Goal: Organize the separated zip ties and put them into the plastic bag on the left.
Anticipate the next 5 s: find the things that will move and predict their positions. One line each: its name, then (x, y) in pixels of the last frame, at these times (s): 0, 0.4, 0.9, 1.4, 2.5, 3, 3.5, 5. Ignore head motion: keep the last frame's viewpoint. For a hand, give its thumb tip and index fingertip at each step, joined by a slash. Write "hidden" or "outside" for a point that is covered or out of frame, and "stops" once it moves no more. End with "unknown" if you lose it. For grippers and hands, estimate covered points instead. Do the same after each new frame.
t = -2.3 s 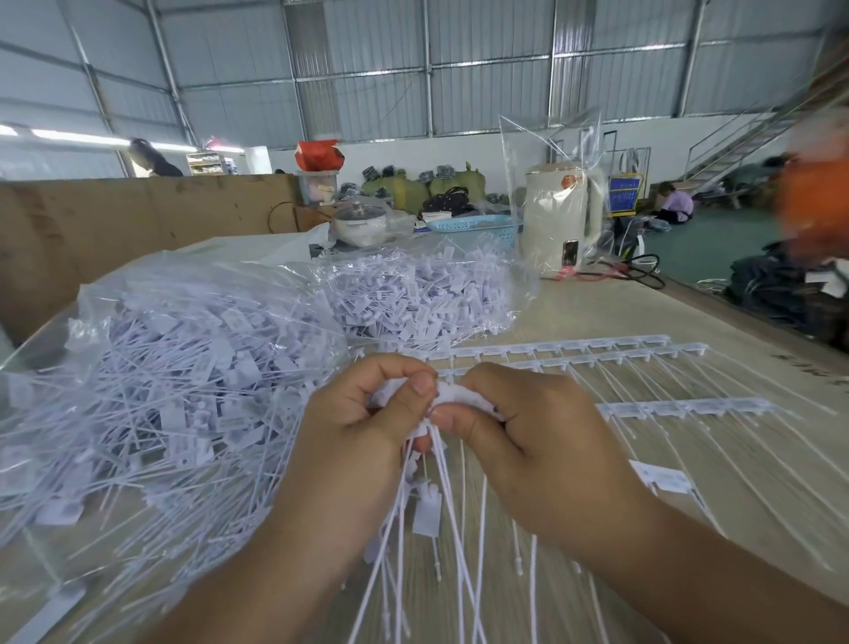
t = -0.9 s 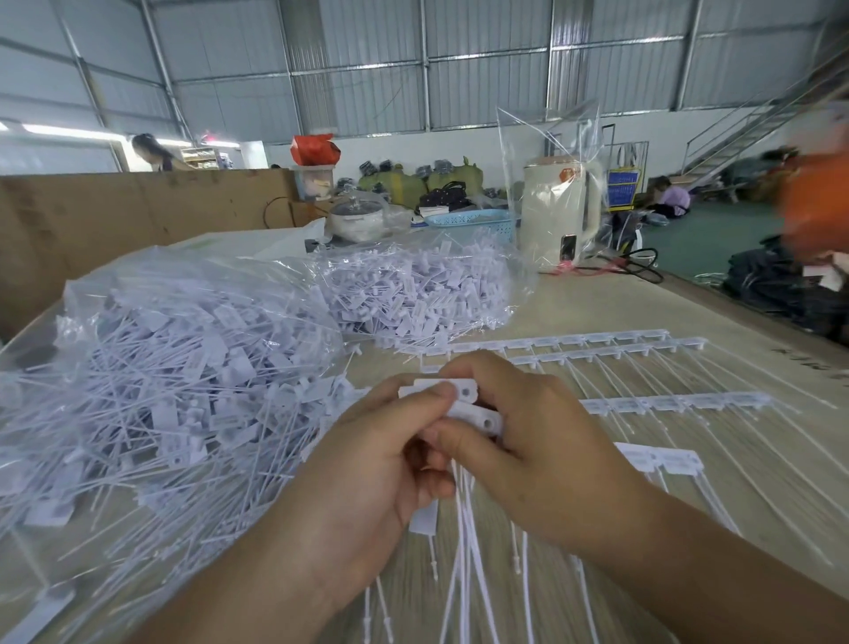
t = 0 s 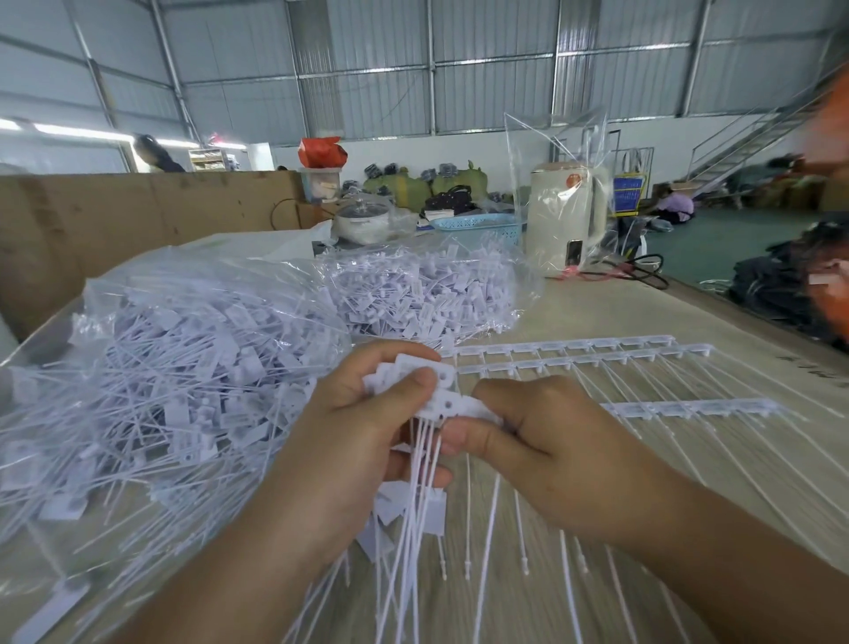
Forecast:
bunch of white zip ties: (414, 412) (414, 408) (408, 403) (436, 423) (405, 411) (401, 412) (407, 410) (423, 412)
row of joined white zip ties: (478, 412) (470, 399) (471, 386) (482, 417) (476, 404) (469, 401) (469, 397) (474, 419)
left hand: (447, 388)/(451, 362) (441, 374)/(438, 359) (416, 363)/(420, 359) (480, 383)/(473, 384) (437, 387)/(428, 367) (429, 374)/(416, 360) (428, 371)/(418, 357) (463, 395)/(457, 371)
right hand: (444, 425)/(489, 451) (441, 402)/(489, 439) (450, 384)/(476, 429) (438, 428)/(449, 356) (451, 413)/(468, 430) (441, 405)/(471, 429) (446, 398)/(465, 431) (430, 432)/(436, 342)

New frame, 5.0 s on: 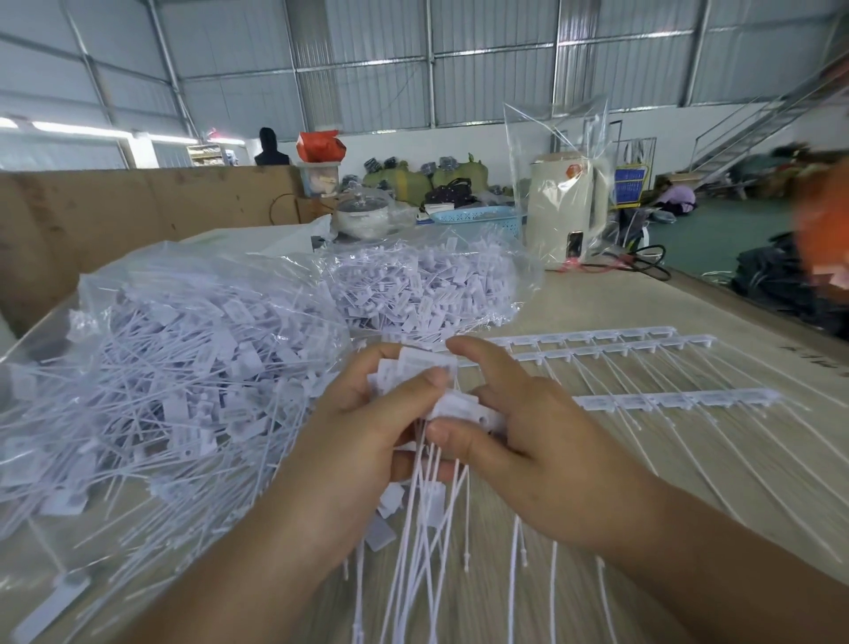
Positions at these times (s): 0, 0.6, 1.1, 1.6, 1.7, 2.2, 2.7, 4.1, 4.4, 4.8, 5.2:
bunch of white zip ties: (419, 405) (386, 402) (382, 399) (392, 396) (390, 396) (394, 397) (385, 390) (297, 386) (378, 392) (419, 405) (420, 402)
row of joined white zip ties: (471, 412) (468, 402) (463, 392) (471, 379) (469, 379) (477, 379) (474, 379) (501, 393) (460, 409) (468, 405) (488, 413)
left hand: (459, 387)/(453, 364) (418, 390)/(399, 351) (425, 383)/(401, 343) (421, 362)/(406, 328) (419, 362)/(407, 328) (417, 356)/(404, 330) (407, 346)/(395, 316) (323, 337)/(308, 334) (405, 347)/(373, 326) (452, 386)/(440, 347) (481, 399)/(489, 378)
right hand: (426, 424)/(432, 334) (454, 411)/(486, 429) (449, 401)/(477, 428) (446, 386)/(464, 420) (444, 383)/(483, 426) (450, 378)/(478, 421) (446, 376)/(441, 400) (472, 378)/(515, 427) (432, 418)/(431, 359) (438, 408)/(426, 378) (437, 407)/(442, 374)

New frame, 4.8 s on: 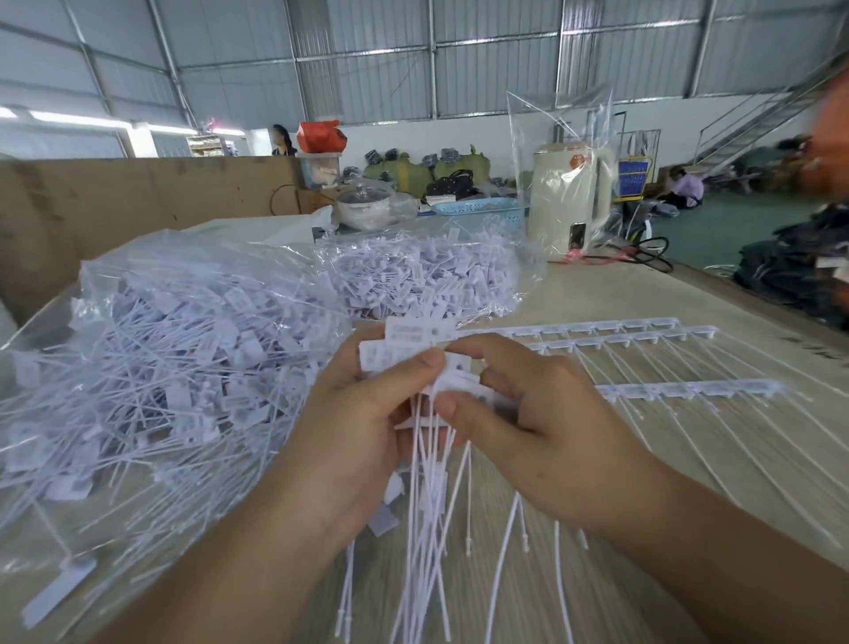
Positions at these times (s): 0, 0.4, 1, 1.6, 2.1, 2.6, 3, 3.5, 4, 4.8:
bunch of white zip ties: (422, 392) (423, 388) (392, 396) (392, 393) (394, 394) (409, 399) (402, 400) (395, 400) (401, 396) (381, 398)
row of joined white zip ties: (471, 392) (491, 399) (468, 399) (460, 376) (458, 366) (463, 404) (472, 401) (450, 397) (449, 366) hidden
left hand: (456, 372)/(443, 334) (485, 385)/(492, 365) (450, 376)/(440, 360) (428, 345)/(439, 349) (418, 335)/(446, 352) (437, 351)/(459, 365) (451, 378)/(459, 363) (449, 380)/(453, 384) (442, 352)/(458, 362) (409, 338)/(424, 358)
right hand: (441, 395)/(429, 365) (441, 393)/(446, 361) (448, 412)/(486, 438) (444, 380)/(449, 415) (442, 364)/(441, 412) (422, 419)/(422, 358) (424, 410)/(435, 361) (444, 395)/(479, 436) (445, 362)/(439, 412) (505, 318)/(506, 383)

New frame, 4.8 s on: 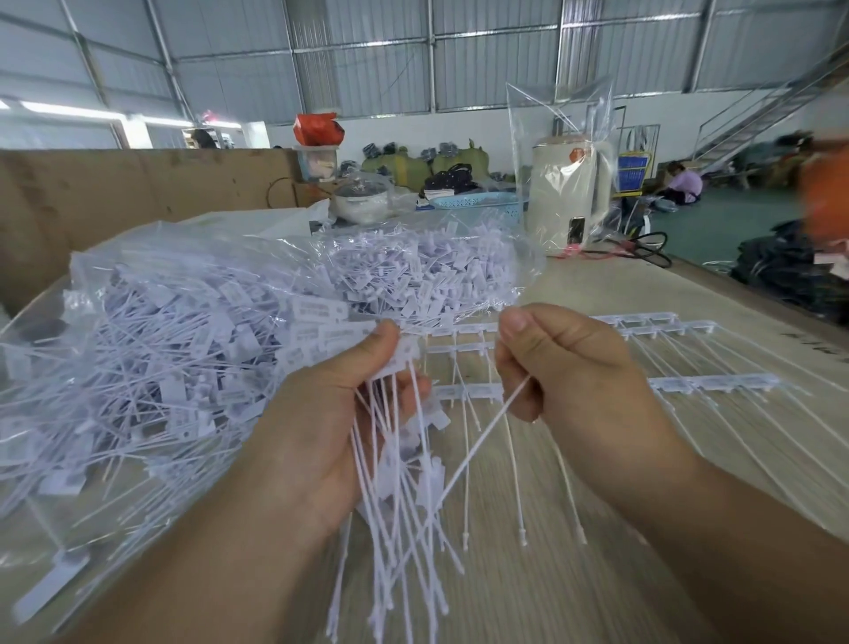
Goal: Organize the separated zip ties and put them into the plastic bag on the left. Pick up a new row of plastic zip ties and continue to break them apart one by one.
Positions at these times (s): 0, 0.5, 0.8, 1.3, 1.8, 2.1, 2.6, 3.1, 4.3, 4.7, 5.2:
bunch of white zip ties: (379, 392) (440, 393) (443, 396) (433, 430) (344, 402) (376, 425) (391, 411) (376, 397) (418, 414) stops
row of joined white zip ties: (658, 385) (658, 385) (658, 385) (658, 385) (658, 385) (658, 385) (658, 385) (658, 385) (619, 387) (619, 390) (649, 430)
left hand: (408, 330)/(423, 351) (515, 404)/(514, 402) (467, 451)/(499, 429) (454, 436)/(491, 388) (367, 388)/(344, 320) (417, 388)/(383, 338) (407, 444)/(386, 341) (386, 406)/(341, 338) (422, 405)/(418, 379) (455, 431)/(443, 415) (423, 413)/(452, 395)
right hand: (506, 310)/(507, 376) (472, 338)/(457, 383) (468, 338)/(447, 377) (446, 343)/(423, 369) (439, 384)/(409, 361) (420, 406)/(405, 381) (437, 431)/(422, 354) (451, 449)/(456, 437) (485, 428)/(471, 419) (479, 441)/(501, 444) (469, 438)/(492, 393)

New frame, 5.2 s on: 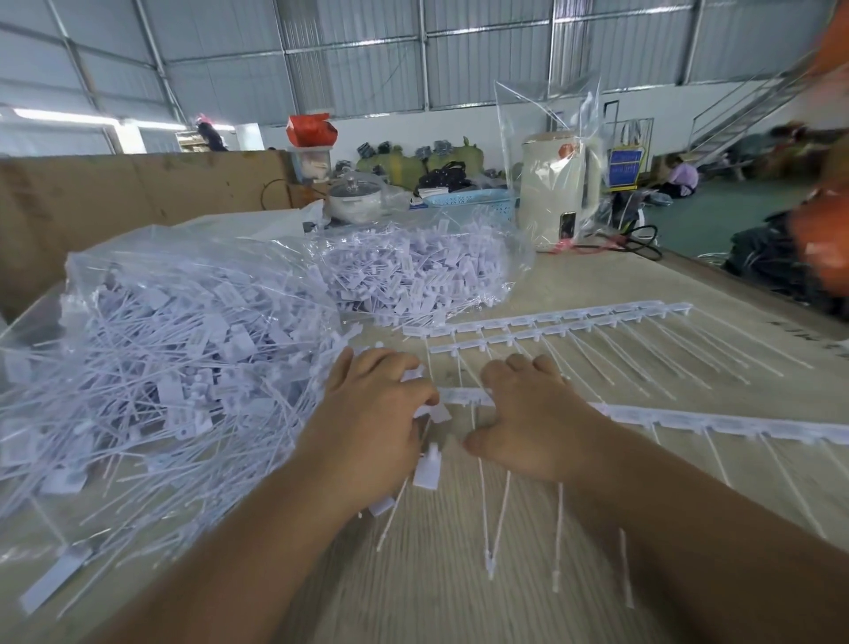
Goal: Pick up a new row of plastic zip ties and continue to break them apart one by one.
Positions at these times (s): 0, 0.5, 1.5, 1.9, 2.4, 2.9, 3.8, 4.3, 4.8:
row of joined white zip ties: (624, 414) (599, 393) (594, 381) (590, 401) (594, 416) (597, 407) (596, 405) (623, 415) (609, 423)
small bunch of white zip ties: hidden hidden hidden hidden hidden hidden hidden (415, 386) (417, 411)
left hand: (413, 406)/(442, 388) (448, 380)/(424, 378) (411, 401)/(401, 409) (430, 395)/(435, 379) (419, 388)/(436, 376) (435, 378)/(447, 404) (422, 347)/(425, 400) (410, 332)/(436, 380) (444, 352)/(447, 383)
right hand: (459, 430)/(482, 386) (466, 408)/(479, 373) (467, 407)/(459, 374) (446, 417)/(430, 388) (435, 410)/(474, 429) (433, 418)/(433, 435) (430, 380)/(433, 395) (458, 335)/(475, 363) (421, 401)/(423, 376)

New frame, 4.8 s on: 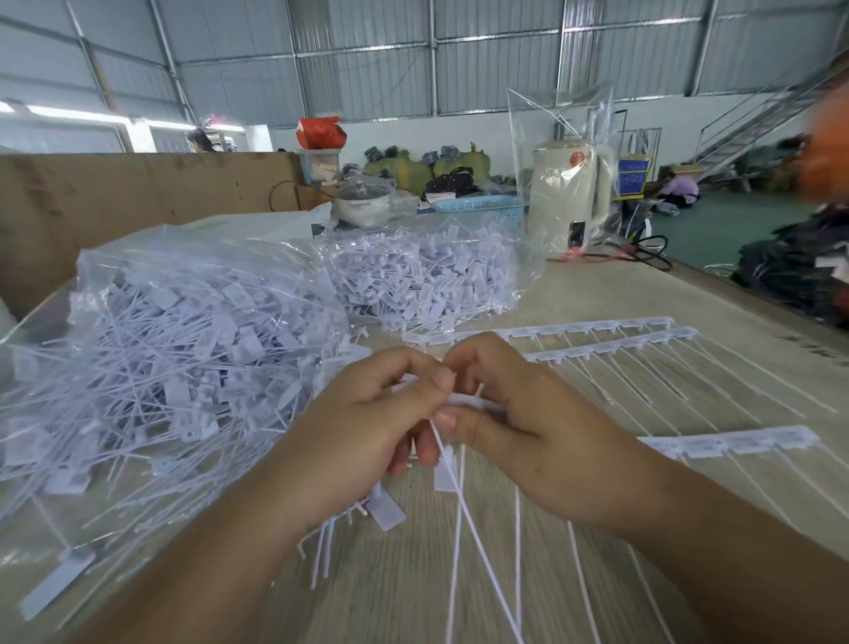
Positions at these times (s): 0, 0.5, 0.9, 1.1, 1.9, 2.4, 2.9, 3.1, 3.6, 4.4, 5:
row of joined white zip ties: (637, 444) (621, 438) (621, 438) (623, 434) (617, 441) (634, 421) (623, 443) (622, 446) (584, 427) stops
small bunch of white zip ties: (431, 422) (414, 417) (419, 416) (419, 427) (434, 399) (419, 379) (430, 423) (437, 433) (419, 421) (421, 402) (426, 399)
left hand: (461, 363)/(462, 394) (414, 377)/(434, 404) (410, 374)/(445, 391) (446, 404)/(447, 407) (436, 341)/(448, 393) (408, 335)/(431, 364) (466, 380)/(459, 402) (465, 402)/(471, 420) (444, 382)/(446, 400) (427, 353)/(435, 372) (426, 347)/(435, 369)
right hand: (436, 412)/(437, 386) (437, 404)/(440, 370) (435, 426)/(460, 431) (443, 432)/(461, 438) (442, 384)/(476, 403) (486, 324)/(515, 366) (439, 413)/(425, 383) (424, 437)/(412, 372) (446, 416)/(468, 428) (434, 382)/(463, 399) (442, 375)/(477, 397)

